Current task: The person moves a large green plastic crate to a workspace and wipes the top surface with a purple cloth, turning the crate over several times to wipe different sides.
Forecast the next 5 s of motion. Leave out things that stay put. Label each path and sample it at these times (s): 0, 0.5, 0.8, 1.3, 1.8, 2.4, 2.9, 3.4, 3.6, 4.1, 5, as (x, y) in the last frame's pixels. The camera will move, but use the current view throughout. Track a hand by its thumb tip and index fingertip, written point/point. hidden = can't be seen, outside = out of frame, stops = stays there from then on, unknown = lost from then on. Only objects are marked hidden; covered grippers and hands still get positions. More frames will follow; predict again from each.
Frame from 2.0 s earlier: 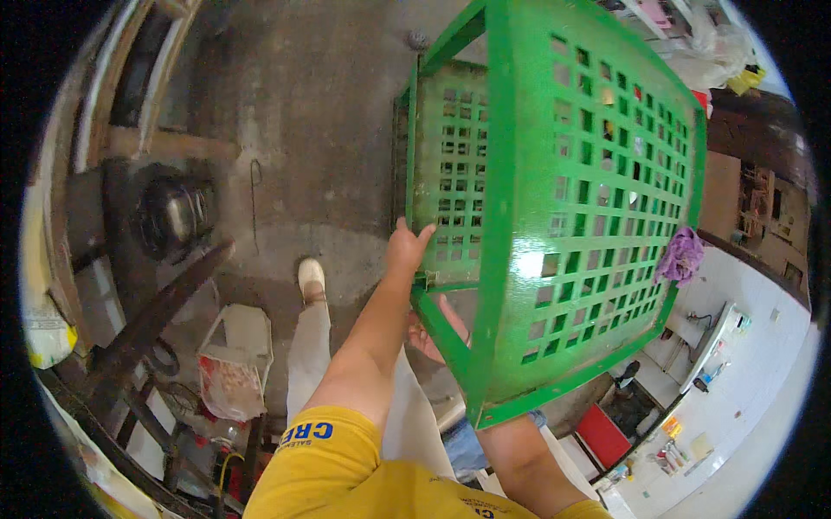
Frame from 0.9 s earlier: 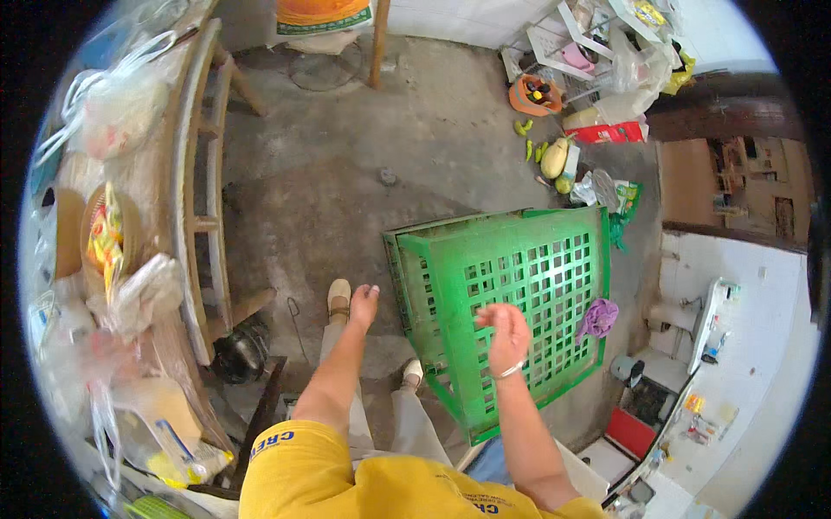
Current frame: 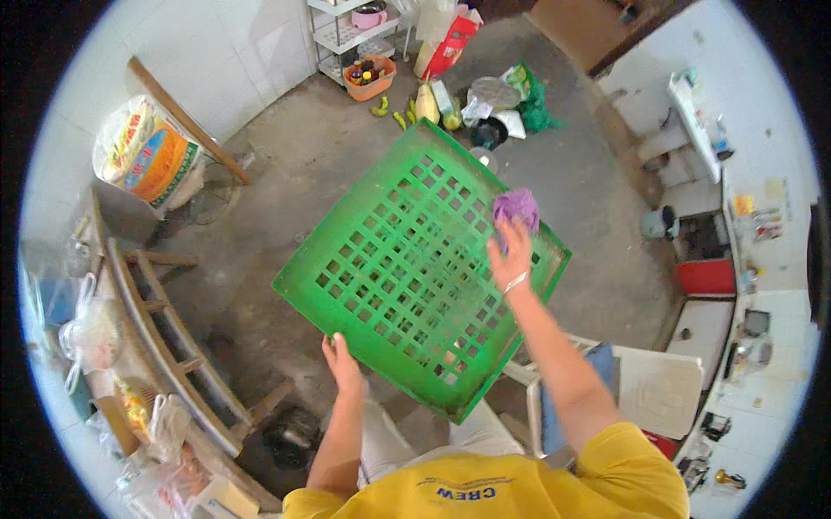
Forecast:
green plastic tiered crate rack: (418, 270) (436, 272) (440, 272) (434, 268) (438, 271) (475, 285) (504, 251) (547, 224) (561, 227) (572, 229) (561, 223)
purple cloth: (517, 210) (498, 218) (486, 211) (511, 231) (549, 251) (551, 301) (558, 292) (582, 271) (586, 278) (601, 296) (613, 261)
left hand: (337, 334)/(333, 331) (343, 335)/(333, 336) (345, 338)/(335, 337) (349, 334)/(339, 333) (365, 350)/(355, 346) (380, 318)/(372, 316) (423, 293)/(405, 284) (499, 258)/(459, 246) (539, 235)/(494, 223) (583, 214)/(564, 214) (583, 223)/(565, 218)
right hand: (492, 244)/(501, 222) (498, 243)/(499, 226) (478, 230)/(483, 207) (514, 238)/(515, 225) (554, 261)/(557, 245) (552, 304)/(557, 293) (561, 293)/(566, 282) (584, 273)/(585, 264) (586, 280)/(588, 273) (603, 297)/(603, 295) (611, 266)/(612, 261)

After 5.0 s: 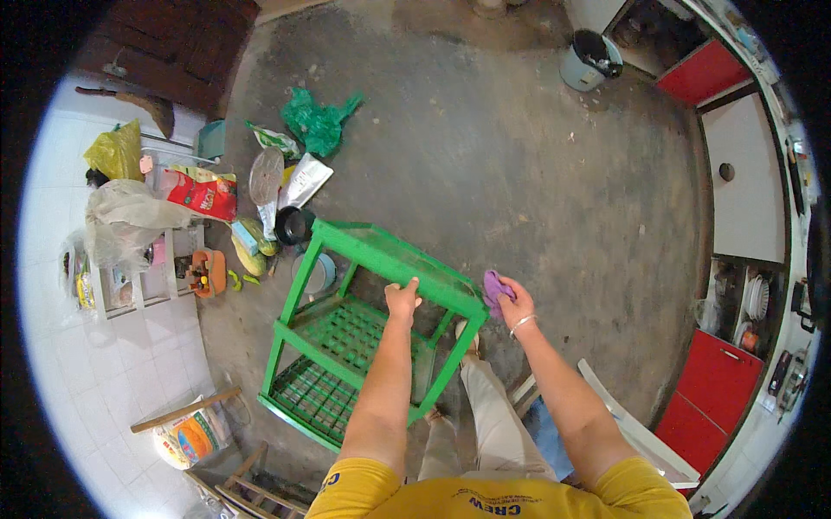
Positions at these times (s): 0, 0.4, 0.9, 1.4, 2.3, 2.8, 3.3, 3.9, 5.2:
green plastic tiered crate rack: (370, 331) (366, 335) (359, 346) (365, 340) (380, 301) (422, 225) (468, 159) (462, 146) (442, 133)
purple cloth: (495, 291) (469, 278) (462, 261) (394, 395) (544, 325) (615, 266) (584, 272) (560, 184) (395, 65)
left hand: (414, 277)/(396, 281) (363, 361)/(347, 354) (336, 415)/(312, 418) (348, 431)/(343, 431) (412, 308)/(398, 317) (436, 264)/(423, 238) (411, 298)/(396, 275) (346, 214)/(332, 224) (323, 229)/(317, 235)
right hand: (500, 295)/(501, 280) (481, 289)/(477, 271) (476, 272)/(465, 257) (390, 385)/(392, 363) (562, 314)/(569, 295) (639, 252)/(643, 244) (606, 250)/(608, 247) (578, 167)/(592, 165) (408, 53)/(411, 45)

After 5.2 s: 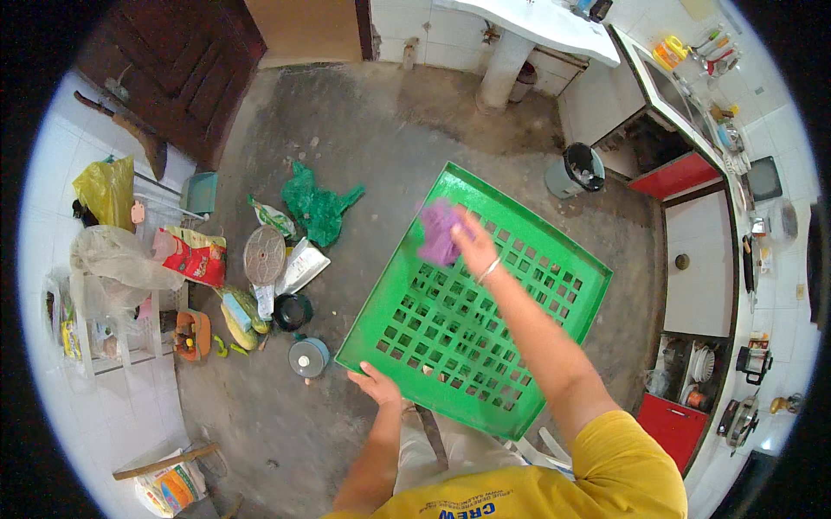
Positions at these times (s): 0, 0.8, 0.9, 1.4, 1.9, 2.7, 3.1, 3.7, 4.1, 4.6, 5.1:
purple cloth: (439, 234) (358, 346) (363, 334) (541, 240) (500, 223) (590, 273) (538, 363) (460, 394) (415, 352) (400, 314) (391, 323)
left hand: (363, 365)/(350, 363) (360, 368)/(355, 364) (360, 372)/(355, 370) (354, 368)/(351, 363) (353, 371)/(348, 367) (353, 361)/(345, 360) (350, 354)/(349, 353) (353, 358)/(359, 348) (357, 360)/(356, 351) (334, 340)/(343, 335) (334, 342)/(347, 331)
right hand: (454, 228)/(453, 212) (374, 362)/(364, 355) (383, 343)/(370, 336) (559, 256)/(561, 242) (498, 240)/(494, 225) (590, 282)/(595, 271) (535, 377)/(550, 364) (458, 408)/(462, 403) (427, 351)/(415, 340) (426, 313)/(418, 294) (369, 348)/(366, 342)

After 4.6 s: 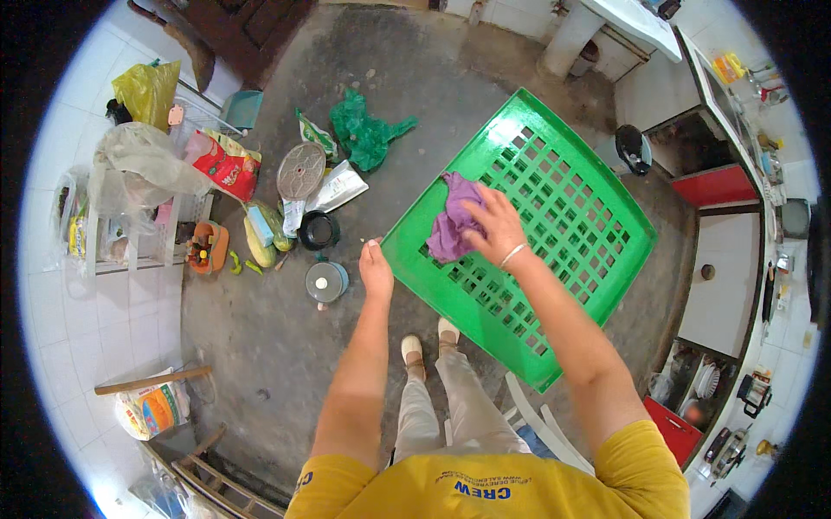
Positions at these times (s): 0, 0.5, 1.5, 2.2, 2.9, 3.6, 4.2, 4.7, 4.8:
purple cloth: (454, 221) (441, 231) (425, 249) (438, 272) (515, 352) (464, 261) (435, 257) (528, 115) (524, 111)
left hand: (371, 243)/(382, 242) (373, 244)/(387, 239) (359, 243)/(384, 238) (371, 246)/(383, 238) (380, 245)/(368, 234) (373, 245)/(354, 243) stops
right hand: (482, 226)/(479, 201) (411, 254)/(409, 247) (404, 265)/(400, 241) (428, 293)/(421, 288) (514, 368)/(511, 360) (492, 275)/(507, 242) (446, 256)/(440, 250) (516, 131)/(515, 114) (532, 135)/(526, 117)

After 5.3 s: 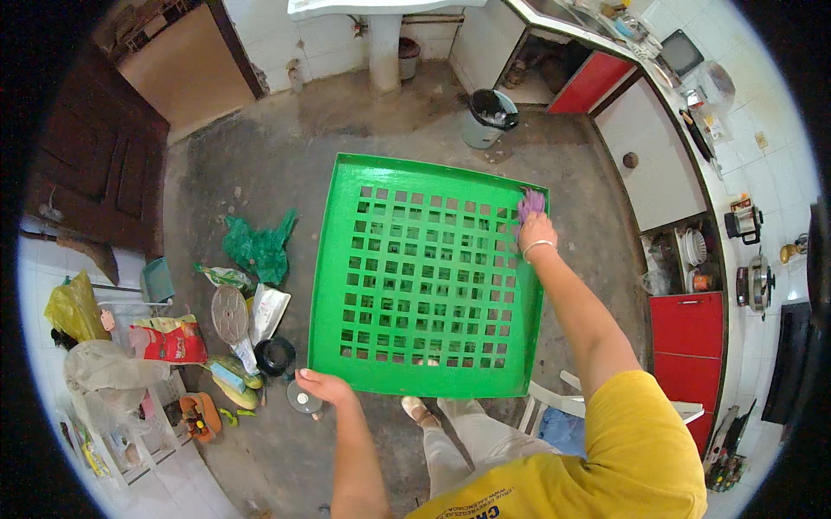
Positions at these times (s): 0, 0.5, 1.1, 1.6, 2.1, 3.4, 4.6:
purple cloth: (530, 206) (519, 196) (514, 199) (521, 211) (502, 204) (514, 374) (516, 361)
right hand: (524, 230)/(531, 215) (527, 210)/(528, 196) (524, 211)/(529, 200) (518, 219)/(543, 200) (510, 222)/(512, 199) (513, 369)/(518, 369) (527, 391)/(519, 386)

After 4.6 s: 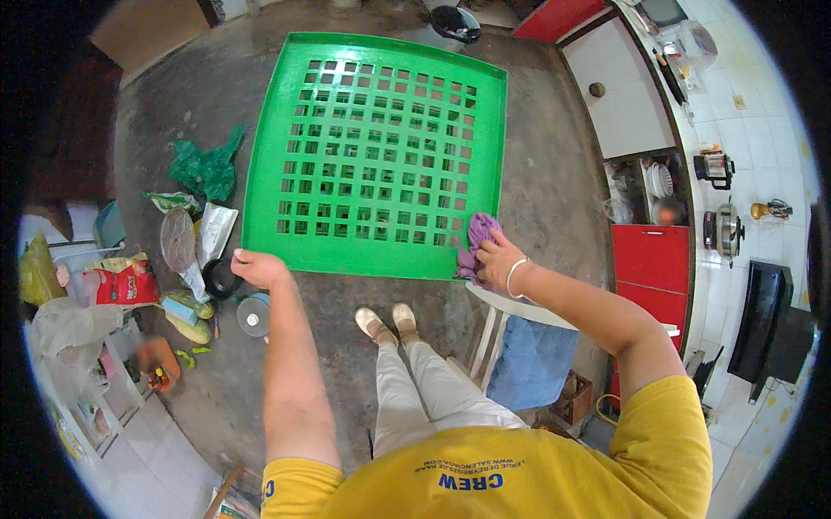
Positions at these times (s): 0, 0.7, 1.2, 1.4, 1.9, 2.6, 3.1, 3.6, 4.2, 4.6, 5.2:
purple cloth: (476, 244) (480, 223) (395, 263) (276, 211) (451, 194) (389, 149) (317, 99) (295, 77) (370, 256) (462, 172) (442, 228)
left hand: (236, 250)/(236, 254) (236, 253)/(236, 255) (234, 262)/(236, 251) (237, 262)/(239, 250) (241, 257)/(244, 250) (237, 268)/(238, 263) (239, 273)/(238, 270) (239, 266)/(239, 261) (234, 269)/(232, 260) (225, 266)/(216, 274) (251, 267)/(238, 275)
right hand: (491, 279)/(482, 273) (486, 267)/(485, 254) (378, 281)/(380, 276) (282, 233)/(274, 216) (471, 200)/(464, 190) (388, 179)/(375, 166) (329, 121)/(326, 112) (317, 77)/(311, 74) (399, 276)/(384, 275) (484, 163)/(477, 157) (451, 257)/(444, 244)

